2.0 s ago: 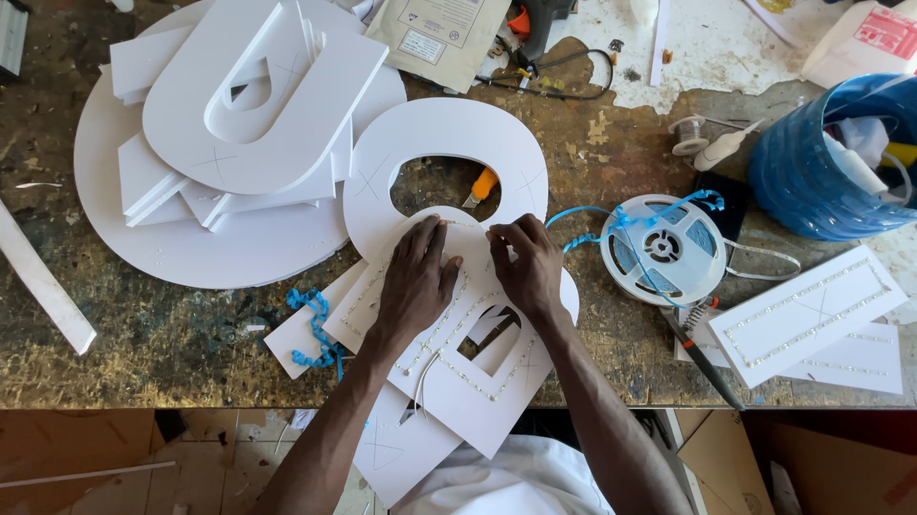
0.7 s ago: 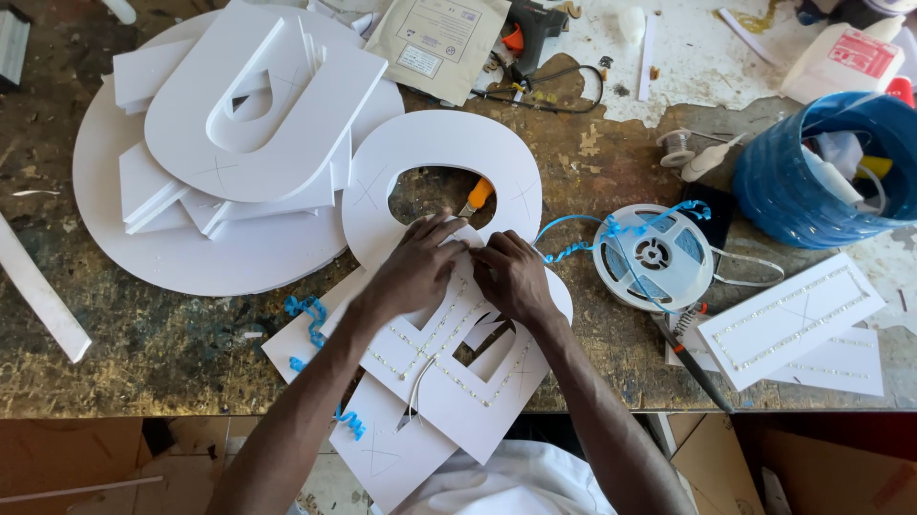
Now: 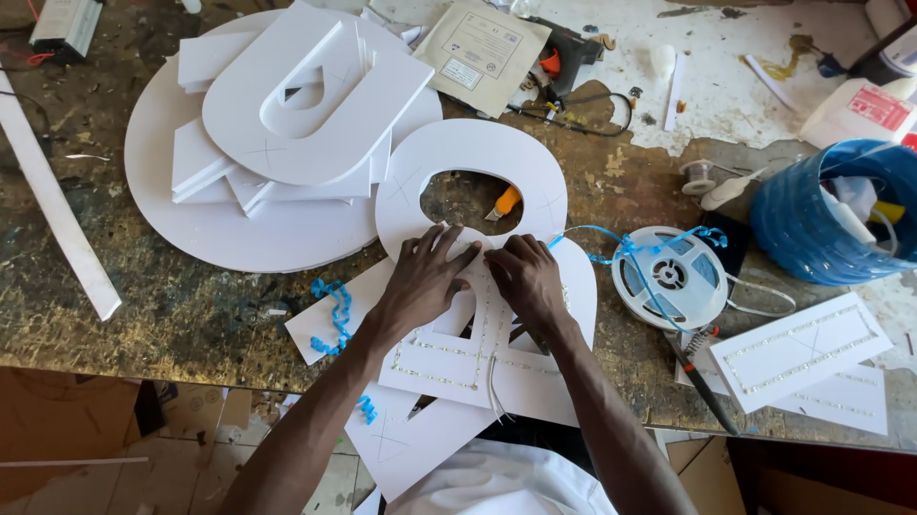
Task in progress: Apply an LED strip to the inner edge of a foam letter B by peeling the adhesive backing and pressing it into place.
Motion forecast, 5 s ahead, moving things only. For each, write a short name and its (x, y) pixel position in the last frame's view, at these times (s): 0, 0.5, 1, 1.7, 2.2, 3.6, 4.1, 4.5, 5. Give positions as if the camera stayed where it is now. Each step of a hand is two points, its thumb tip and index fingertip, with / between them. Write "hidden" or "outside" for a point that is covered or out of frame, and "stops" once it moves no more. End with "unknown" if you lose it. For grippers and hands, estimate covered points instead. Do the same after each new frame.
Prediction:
white foam letter B: (487, 323) (493, 320) (489, 282) (488, 288) (488, 285) (484, 299) stops
white LED strip: (484, 250) (491, 253) (474, 233) (471, 252) (472, 242) (490, 263) (489, 254) (488, 251) (492, 247)
curly blue adhesive backing: (625, 246) (625, 246) (628, 277) (639, 291) stops
left hand: (467, 285)/(477, 250) (468, 283)/(486, 248) (445, 258)/(447, 223) (449, 269)/(457, 227) (452, 267)/(457, 226) (485, 272)/(490, 263) (479, 264)/(484, 257) (485, 263)/(484, 261) (485, 260)/(483, 260)
right hand: (491, 256)/(489, 260) (500, 262)/(495, 263) (649, 253)/(651, 246) (481, 263)/(484, 247) (494, 257)/(487, 255) (500, 272)/(494, 268) (499, 256)/(503, 251) (496, 250)/(500, 248) (505, 241)/(507, 238)

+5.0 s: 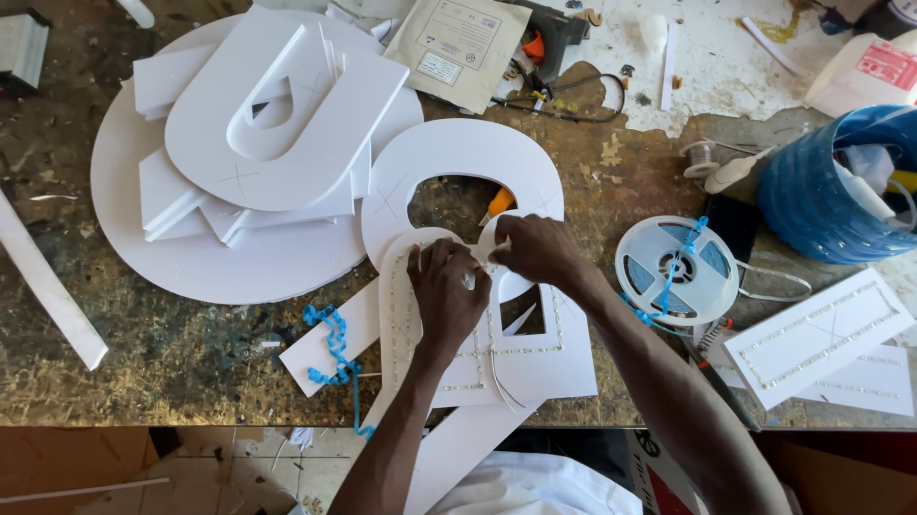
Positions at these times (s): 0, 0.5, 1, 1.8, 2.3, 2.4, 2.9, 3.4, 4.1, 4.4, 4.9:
white foam letter B: (486, 312) (485, 313) (484, 312) (486, 318) (484, 319) (486, 320) (487, 319) (483, 321) (467, 333) stops
white LED strip: (484, 257) (484, 245) (483, 242) (495, 233) (495, 230) (496, 231) (503, 223) (512, 220) (478, 225) (478, 225) (489, 236)
left hand: (478, 272)/(476, 272) (479, 273)/(478, 272) (478, 273)/(481, 264) (490, 252)/(486, 238) (494, 255)/(494, 249) (492, 256)/(493, 252) (500, 226)/(500, 207) (494, 231)/(506, 207) (485, 269)/(475, 228) (488, 269)/(467, 228) (505, 268)/(481, 234)
right hand: (497, 251)/(499, 246) (496, 244)/(489, 241) (488, 241)/(488, 237) (513, 231)/(510, 230) (517, 226)/(511, 231) (518, 227)/(511, 232) (524, 233)/(511, 234) (548, 227)/(541, 226) (511, 215)/(486, 195) (502, 212)/(494, 219) (511, 234)/(503, 243)

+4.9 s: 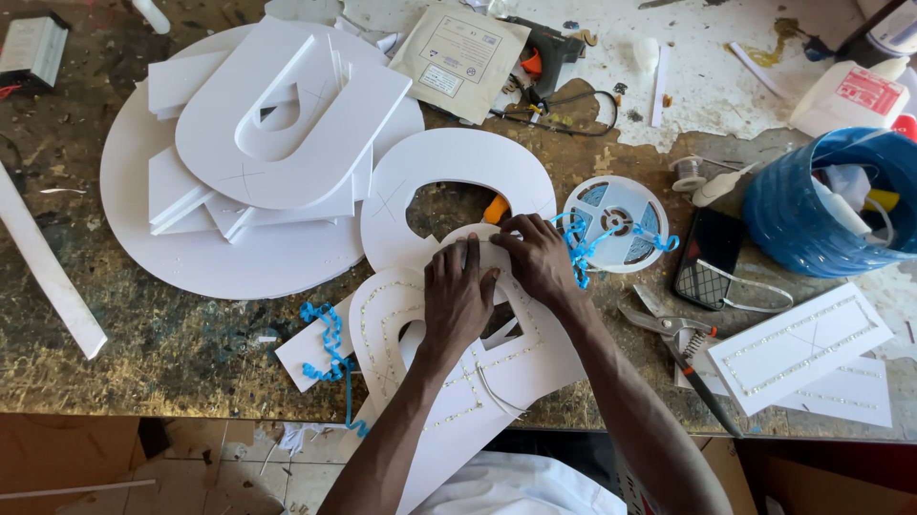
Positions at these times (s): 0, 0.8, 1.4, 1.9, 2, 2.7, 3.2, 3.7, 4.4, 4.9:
white foam letter B: (461, 332) (461, 332) (459, 327) (455, 329) (458, 327) (451, 312) stops
white LED strip: (484, 239) (500, 245) (509, 252) (514, 253) (519, 251) (500, 230) (498, 236) (495, 232) (497, 233) (507, 240)
left hand: (499, 269)/(476, 236) (500, 268)/(491, 235) (504, 269)/(504, 239) (521, 289)/(508, 247) (520, 284)/(503, 241) (482, 249)/(467, 215) (480, 248)/(468, 215) (480, 249)/(462, 211) (482, 246)/(475, 219) (506, 272)/(504, 238)
right hand: (505, 238)/(498, 247) (516, 251)/(509, 251) (523, 258)/(515, 256) (527, 261)/(519, 258) (543, 252)/(531, 253) (527, 246)/(520, 225) (514, 246)/(518, 236) stops

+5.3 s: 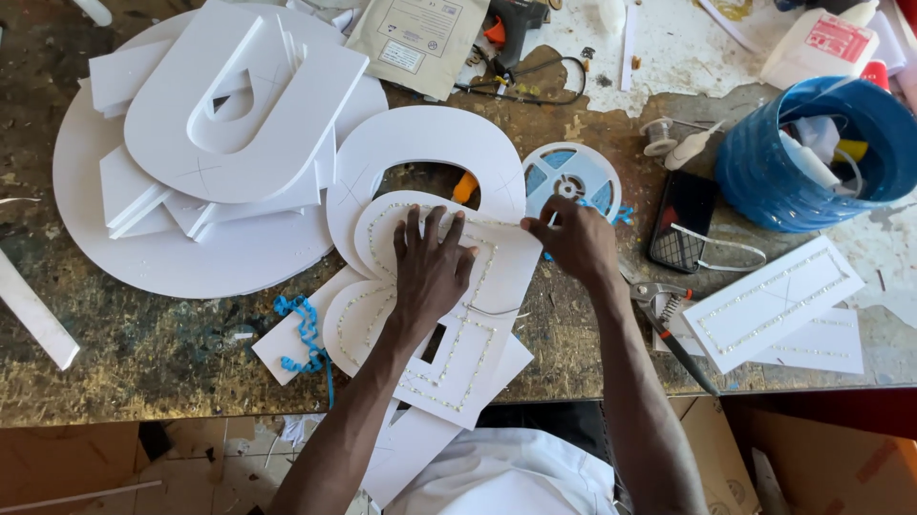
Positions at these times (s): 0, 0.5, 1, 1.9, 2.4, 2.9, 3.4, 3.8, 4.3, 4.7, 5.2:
white foam letter B: (430, 303) (433, 302) (434, 302) (384, 333) (442, 327) (455, 328) stops
white LED strip: (494, 223) (501, 229) (514, 232) (495, 249) (477, 206) (483, 216) (489, 210) (484, 226) stops
curly blue adhesive backing: (613, 215) (613, 215) (613, 215) (566, 255) (567, 224) stops
left hand: (475, 249)/(462, 216) (474, 250)/(460, 219) (521, 264)/(499, 232) (481, 256)/(464, 229) (478, 197)/(444, 196) (476, 220)/(476, 209) (475, 215)/(477, 214) stops
right hand: (526, 223)/(544, 226) (530, 240)/(542, 249) (534, 234)/(544, 244) (644, 228)/(652, 222) (491, 220)/(488, 208) (496, 231)/(494, 227) (506, 226)/(503, 219) (493, 240)/(491, 238) (490, 229)/(500, 221) (493, 233)/(491, 224) (499, 235)/(487, 226)

